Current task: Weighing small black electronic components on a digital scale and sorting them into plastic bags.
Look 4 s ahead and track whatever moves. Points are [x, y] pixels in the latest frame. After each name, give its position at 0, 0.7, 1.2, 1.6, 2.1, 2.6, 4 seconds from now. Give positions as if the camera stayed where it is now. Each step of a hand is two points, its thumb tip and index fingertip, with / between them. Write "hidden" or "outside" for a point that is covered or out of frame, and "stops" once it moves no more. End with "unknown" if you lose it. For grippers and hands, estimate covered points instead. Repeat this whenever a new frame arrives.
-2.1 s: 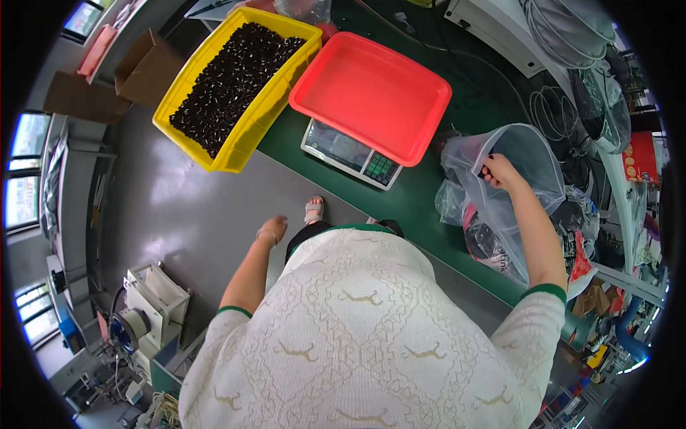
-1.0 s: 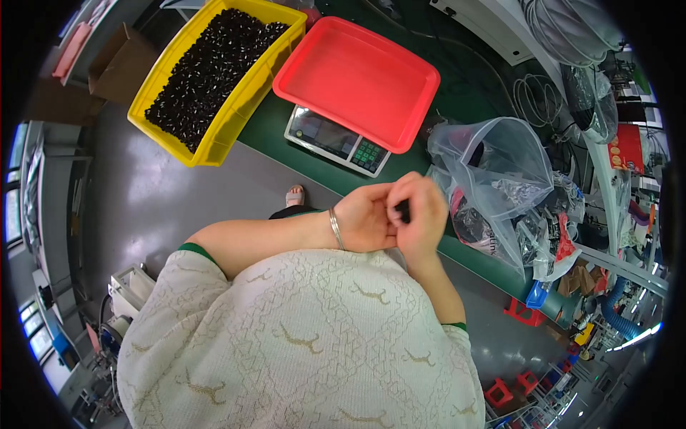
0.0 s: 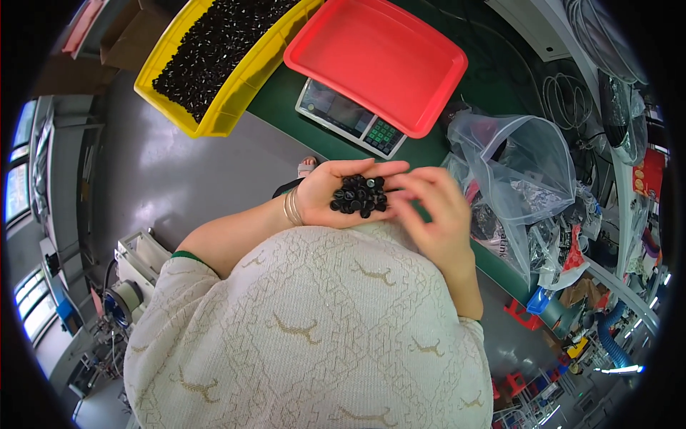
handful of small black components: [359, 195] [361, 197] [330, 161] [307, 124] [336, 140] [330, 133] [329, 134]
left hand: [372, 160]/[406, 167] [372, 163]/[405, 166] [336, 125]/[371, 127] [317, 88]/[355, 93] [345, 108]/[360, 115] [344, 103]/[373, 111] [339, 104]/[356, 111]
right hand: [402, 201]/[404, 179] [392, 209]/[387, 196] [402, 107]/[404, 98] [387, 79]/[391, 64] [361, 138]/[355, 120] [362, 134]/[361, 123] [352, 123]/[347, 110]

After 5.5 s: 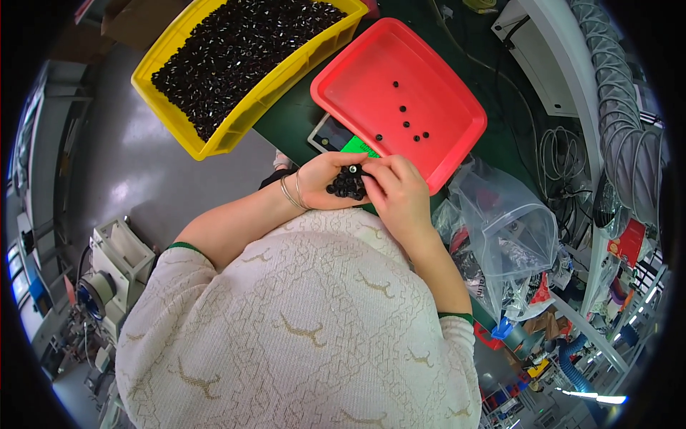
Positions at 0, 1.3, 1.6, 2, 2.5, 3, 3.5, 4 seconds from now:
handful of small black components: [347, 183] [341, 170] [343, 168] [339, 163] [344, 164] [341, 158] [337, 154] hidden
left hand: [362, 153]/[380, 162] [355, 140]/[386, 143] [356, 138]/[385, 139] [349, 132]/[378, 132] [359, 135]/[389, 135] [354, 129]/[383, 129] [347, 124]/[375, 122] unknown
right hand: [371, 178]/[372, 167] [364, 182]/[362, 172] [417, 128]/[419, 119] [372, 166]/[374, 150] [363, 168]/[364, 158] [394, 138]/[397, 132] [378, 148]/[384, 129] [352, 168]/[356, 156]

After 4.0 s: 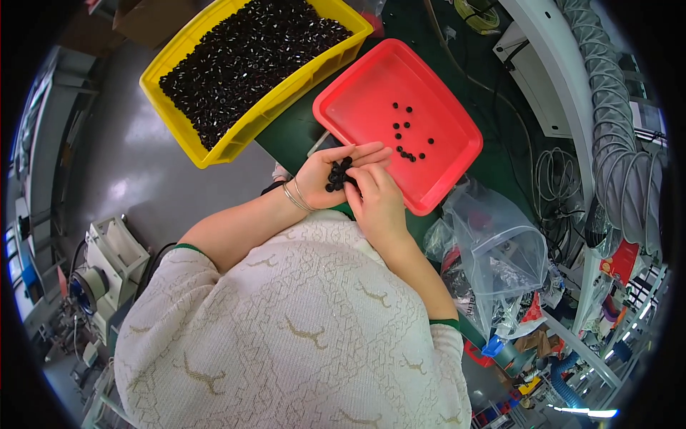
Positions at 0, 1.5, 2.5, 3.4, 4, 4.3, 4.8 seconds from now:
handful of small black components: hidden [342, 187] [340, 181] [335, 193] [333, 180] [331, 177] [339, 178]
right hand: [349, 186]/[354, 174] [366, 184]/[365, 173] [409, 145]/[412, 139] [351, 194]/[349, 182] [404, 146]/[409, 138] [366, 174]/[370, 162] [355, 193]/[351, 183]

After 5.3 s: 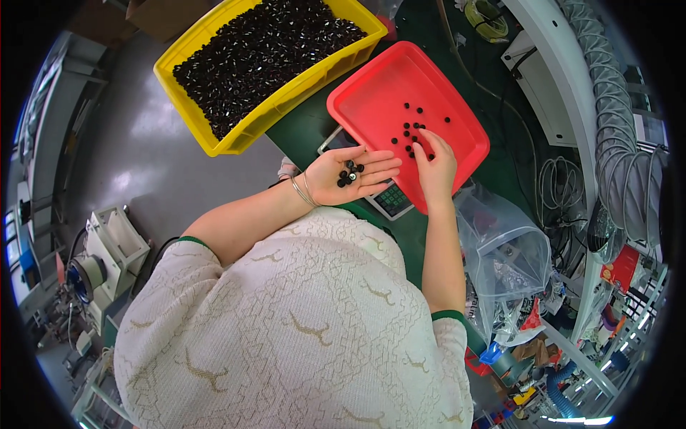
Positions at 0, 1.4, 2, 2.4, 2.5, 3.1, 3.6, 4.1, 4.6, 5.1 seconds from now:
handful of small black components: [349, 174] [345, 182] [345, 176] [348, 177] [347, 177] [344, 178] [345, 187] [347, 190] [341, 188] [343, 184]
right hand: [420, 142]/[423, 135] [375, 175]/[377, 168] [354, 188]/[354, 178] [356, 193]/[356, 184] [356, 194]/[356, 185] [409, 143]/[412, 134] [352, 185]/[350, 174] [355, 184]/[355, 176] [439, 164]/[444, 153] [477, 230]/[476, 226]

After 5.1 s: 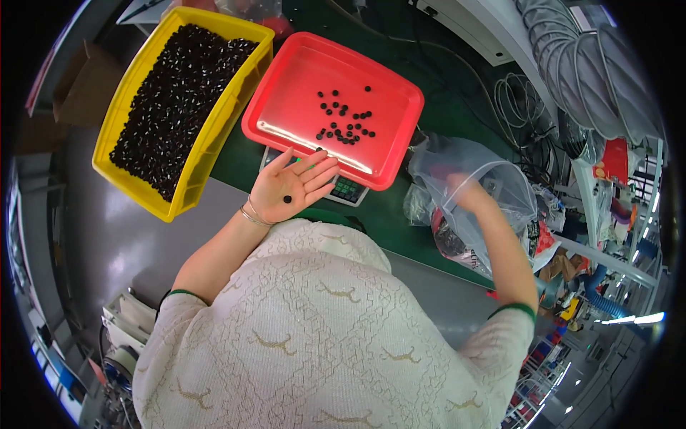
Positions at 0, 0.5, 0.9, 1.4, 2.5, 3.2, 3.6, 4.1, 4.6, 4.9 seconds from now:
handful of small black components: hidden hidden [488, 179] [322, 213] [317, 210] [303, 194] [309, 203] stops
left hand: [289, 148]/[326, 152] [271, 154]/[307, 152] [310, 159]/[344, 167] [344, 186]/[369, 201] [327, 179]/[346, 191] [307, 164]/[328, 168] [317, 175]/[333, 180] [318, 178]/[334, 183] [316, 174]/[346, 180] [309, 169]/[334, 177]
right hand: [446, 182]/[444, 178] [426, 157]/[429, 155] [484, 165]/[481, 171] [315, 228]/[314, 217] [338, 206]/[335, 197] [320, 189]/[315, 175] [324, 205]/[320, 194] [327, 203]/[323, 194] [355, 142]/[354, 127] [324, 199]/[313, 186]

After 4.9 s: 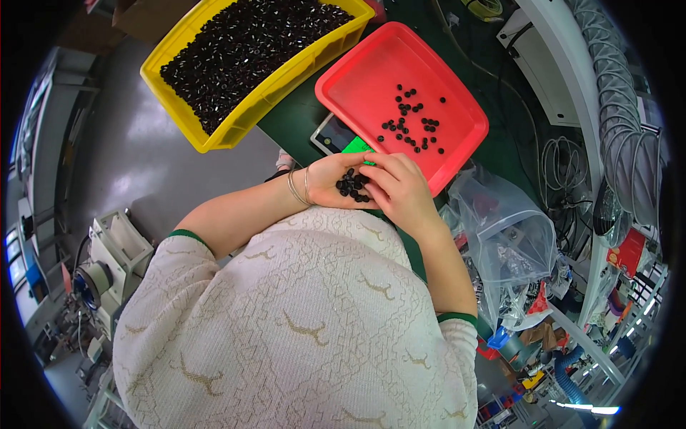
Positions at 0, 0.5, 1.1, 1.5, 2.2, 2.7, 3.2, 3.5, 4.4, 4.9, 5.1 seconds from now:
handful of small black components: [353, 184] [353, 185] [353, 174] [352, 168] [350, 165] [352, 173] [349, 173] [352, 172] [356, 177] [352, 183] [351, 182]
left hand: [367, 151]/[389, 168] [370, 150]/[389, 168] [368, 139]/[396, 158] [369, 135]/[399, 152] [366, 133]/[395, 150] [370, 143]/[384, 154] [372, 139]/[399, 160] [367, 139]/[387, 154] [369, 140]/[396, 161] [372, 146]/[396, 168] [371, 146]/[395, 168]
right hand: [374, 184]/[370, 168] [369, 183]/[369, 173] [419, 140]/[424, 134] [366, 190]/[370, 176] [419, 139]/[421, 127] [367, 177]/[364, 164] [417, 135]/[421, 121] [367, 164]/[373, 151] [398, 155]/[406, 135] [367, 190]/[365, 176] [372, 181]/[373, 168]

